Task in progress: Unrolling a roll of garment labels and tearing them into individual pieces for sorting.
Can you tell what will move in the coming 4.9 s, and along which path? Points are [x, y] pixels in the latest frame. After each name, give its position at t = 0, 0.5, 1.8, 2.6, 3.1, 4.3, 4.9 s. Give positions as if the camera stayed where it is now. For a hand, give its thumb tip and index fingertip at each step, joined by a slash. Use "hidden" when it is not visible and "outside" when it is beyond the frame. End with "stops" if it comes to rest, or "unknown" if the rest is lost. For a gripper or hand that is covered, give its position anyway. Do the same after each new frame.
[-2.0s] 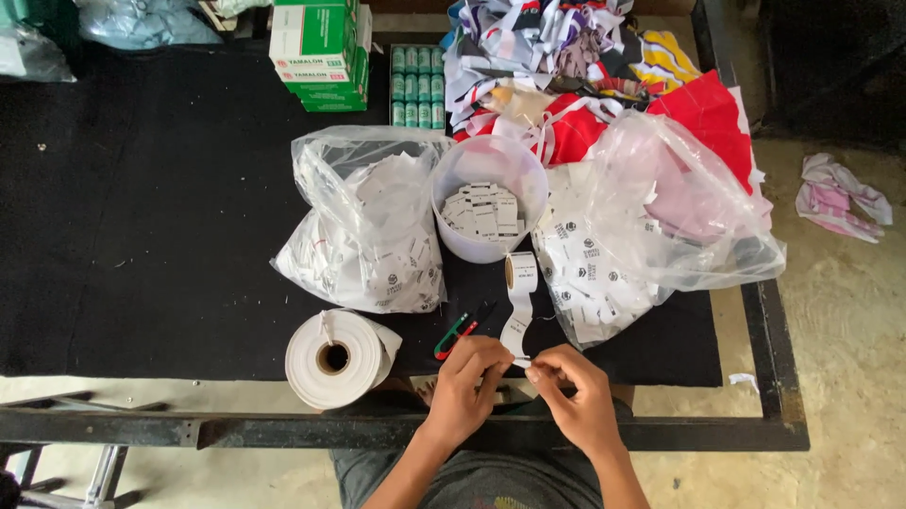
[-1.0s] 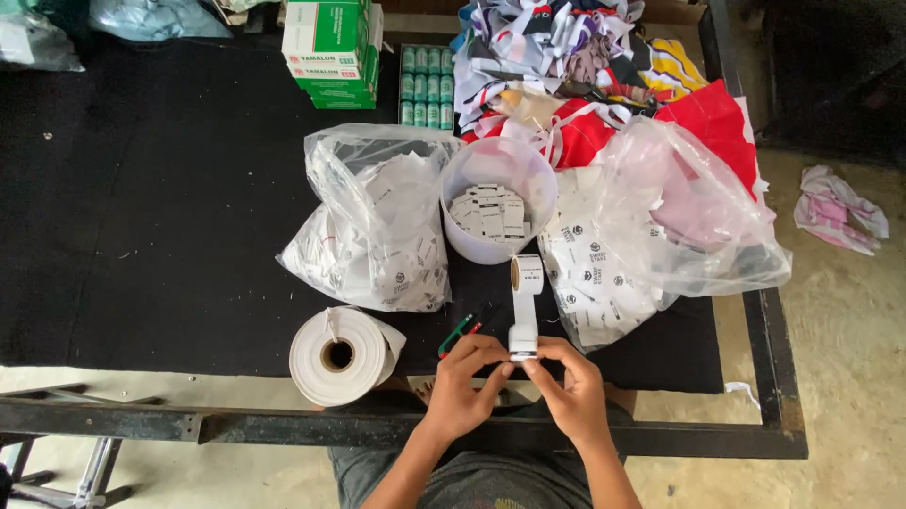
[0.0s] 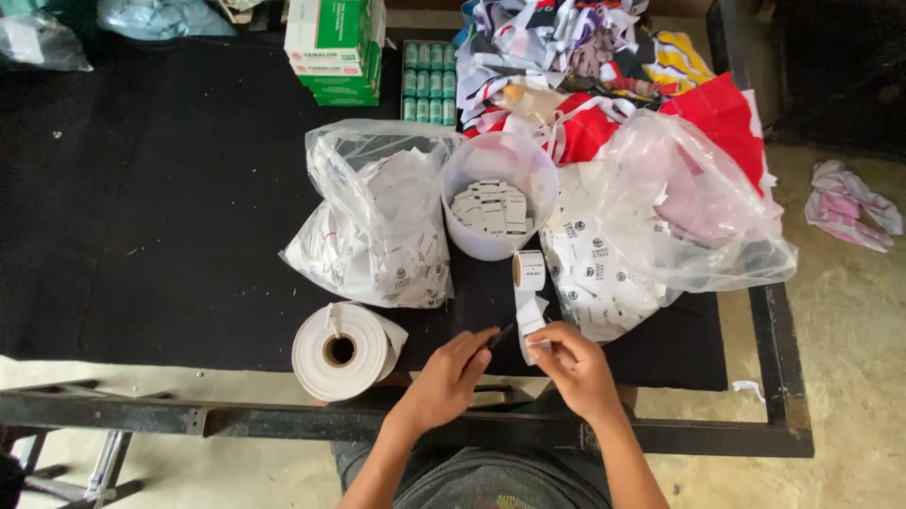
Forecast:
left hand: [489, 352]/[502, 327] [486, 366]/[504, 348] stops
right hand: [533, 351]/[526, 344] [523, 360]/[512, 338] [518, 361]/[507, 337] stops

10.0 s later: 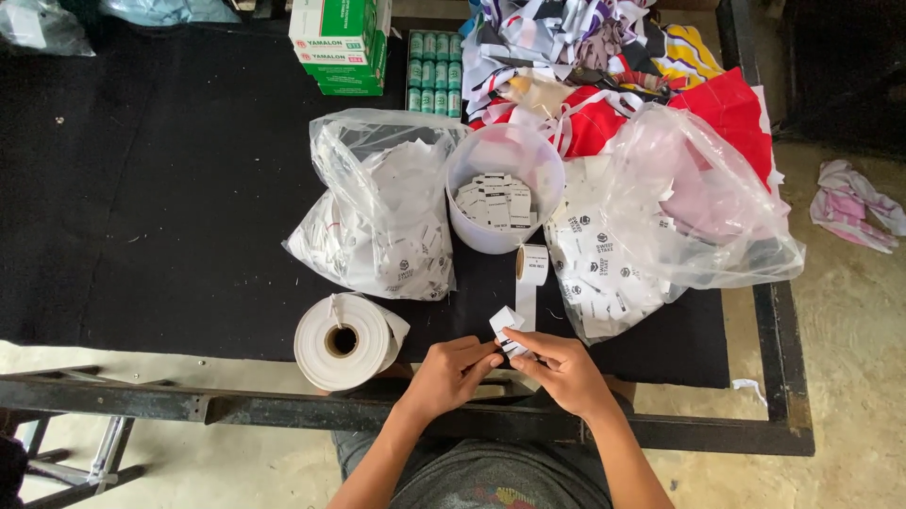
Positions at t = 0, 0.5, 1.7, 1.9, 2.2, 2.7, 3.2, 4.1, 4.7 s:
left hand: [497, 355]/[503, 350] [497, 359]/[499, 362] [499, 358]/[486, 371] [497, 358]/[493, 367] [498, 358]/[486, 371] [497, 357]/[484, 372] [498, 356]/[484, 371] [498, 356]/[492, 365] [495, 350]/[498, 335]
right hand: [513, 359]/[503, 328] [512, 365]/[502, 330] [510, 364]/[500, 330] [510, 366]/[500, 332] [510, 367]/[499, 333] [508, 367]/[497, 331] [509, 367]/[497, 331] [512, 362]/[500, 329] [534, 341]/[532, 309]

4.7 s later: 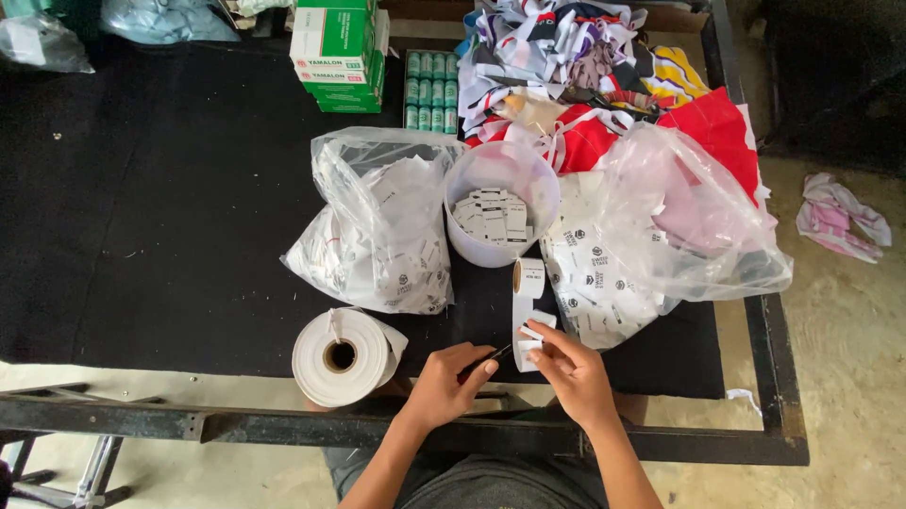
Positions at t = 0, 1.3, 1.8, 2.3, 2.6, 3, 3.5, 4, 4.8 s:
thread snips with red and green handles: [490, 358] [495, 361] [495, 362] [494, 362] [494, 363] [493, 363] [495, 361] [489, 346] [506, 378]
folded stack of white garment labels: hidden [503, 350] [503, 350] [501, 350] [502, 351] [501, 350] [501, 351] [521, 347] [509, 394]
left hand: [494, 365]/[497, 349] [499, 370]/[492, 378] [497, 373]/[495, 371] [498, 370]/[490, 379] [497, 371]/[487, 380] [497, 371]/[485, 383] [496, 370]/[486, 382] [479, 354]/[495, 358] [507, 378]/[504, 410]
right hand: [532, 355]/[529, 323] [512, 373]/[499, 340] [511, 374]/[497, 341] [511, 375]/[497, 340] [511, 375]/[498, 341] [511, 374]/[499, 338] [510, 373]/[497, 339] [525, 360]/[513, 339] [508, 396]/[533, 413]

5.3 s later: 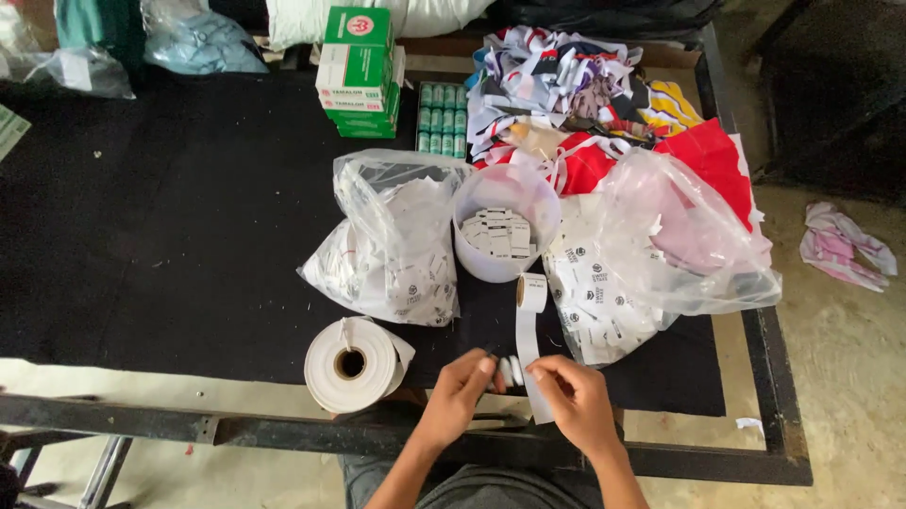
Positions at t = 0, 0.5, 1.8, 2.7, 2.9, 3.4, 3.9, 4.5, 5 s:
thread snips with red and green handles: [493, 363] [507, 369] [533, 388] [526, 327] [523, 334] [527, 350] stops
folded stack of white garment labels: [510, 372] hidden [481, 360] [483, 331] [485, 334] [490, 337] stops
left hand: [491, 359]/[504, 390] [498, 359]/[529, 348] [491, 356]/[499, 359] [493, 330]/[500, 328] [499, 333]/[505, 333] [507, 336]/[514, 341] stops
right hand: [535, 371]/[524, 377] [495, 387]/[492, 364] [516, 390]/[513, 365] [525, 333]/[513, 315] [520, 342]/[512, 322] [522, 359]/[510, 336] stops

